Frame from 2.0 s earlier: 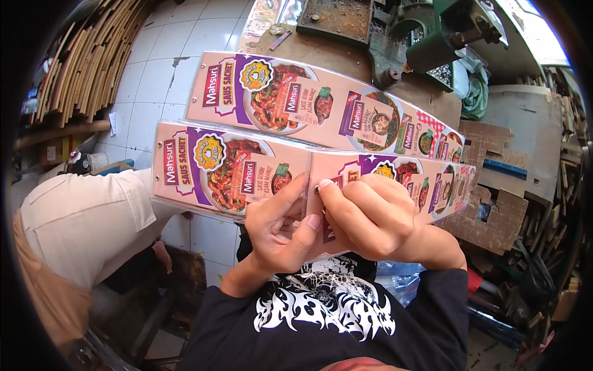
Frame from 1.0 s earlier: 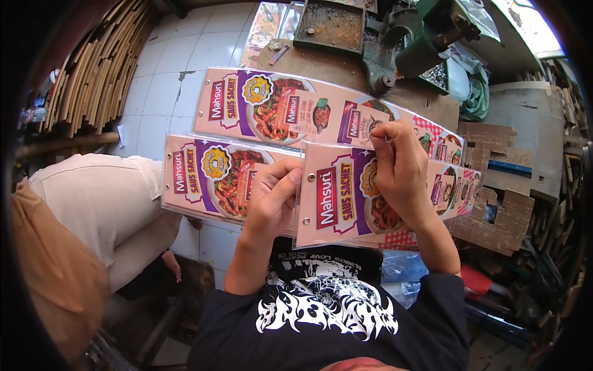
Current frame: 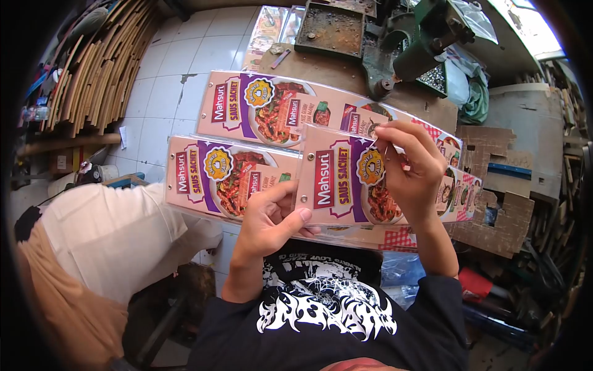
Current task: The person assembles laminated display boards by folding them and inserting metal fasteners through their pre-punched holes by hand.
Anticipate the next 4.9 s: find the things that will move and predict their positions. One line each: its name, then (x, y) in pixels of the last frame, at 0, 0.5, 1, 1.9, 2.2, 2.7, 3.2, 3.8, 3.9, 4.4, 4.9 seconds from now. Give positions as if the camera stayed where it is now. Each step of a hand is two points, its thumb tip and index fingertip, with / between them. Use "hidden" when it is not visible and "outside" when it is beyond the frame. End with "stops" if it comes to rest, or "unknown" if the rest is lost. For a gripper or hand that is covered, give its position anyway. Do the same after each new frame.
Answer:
pink laminated Mahsuri display board: (385, 180) (381, 171) (374, 167) (374, 167) (375, 167) (378, 168) (376, 167) (379, 170) (379, 171) (384, 179) (381, 187)
small metal wire fastener: (385, 149) (334, 197) (314, 189) (316, 190) (341, 190) (337, 192) (343, 189) hidden hidden hidden (329, 181)
right hand: (385, 142)/(385, 132) (333, 187)/(329, 180) (323, 197)/(325, 184) (328, 198)/(324, 183) (334, 186)/(330, 174) (331, 192)/(327, 177) (333, 183)/(331, 172) (351, 143)/(353, 140) (358, 137)/(361, 134) (352, 143)/(356, 137) (333, 180)/(333, 170)

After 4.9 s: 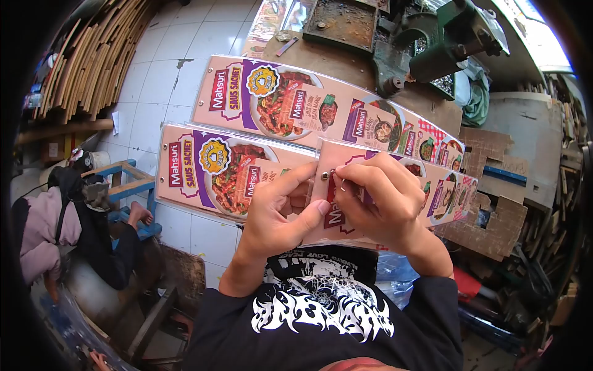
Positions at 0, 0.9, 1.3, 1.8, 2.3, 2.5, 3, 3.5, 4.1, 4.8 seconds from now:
small metal wire fastener: (340, 184) hidden hidden hidden (382, 136) (377, 134) (363, 154) (349, 175) (332, 178) (350, 169)
left hand: (322, 205)/(322, 163) (325, 213)/(326, 169) (325, 214)/(326, 169) (325, 216)/(326, 170) (326, 210)/(325, 170) (321, 202)/(320, 168) (317, 193)/(321, 169) (322, 198)/(323, 166) (323, 206)/(320, 164) (323, 196)/(320, 158)
right hand: (343, 183)/(346, 173) (362, 200)/(354, 170) (364, 202)/(356, 173) (362, 216)/(351, 181) (386, 145)/(391, 133) (377, 140)/(382, 127) (365, 144)/(368, 130) (349, 178)/(356, 166) (353, 197)/(350, 173) (355, 169)/(359, 161)

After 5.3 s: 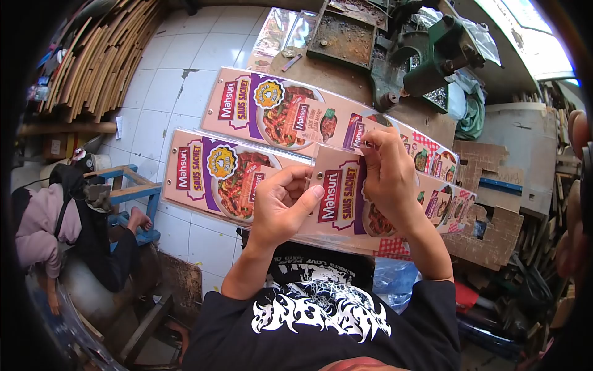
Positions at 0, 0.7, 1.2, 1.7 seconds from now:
small metal wire fastener: (365, 144) (375, 134) (366, 145) hidden
left hand: (318, 191)/(321, 171) (318, 190)/(322, 176) (319, 195)/(322, 178) (323, 203)/(323, 167)
right hand: (364, 145)/(370, 139) (363, 150)/(369, 143) (368, 146)/(372, 140) (369, 164)/(369, 153)

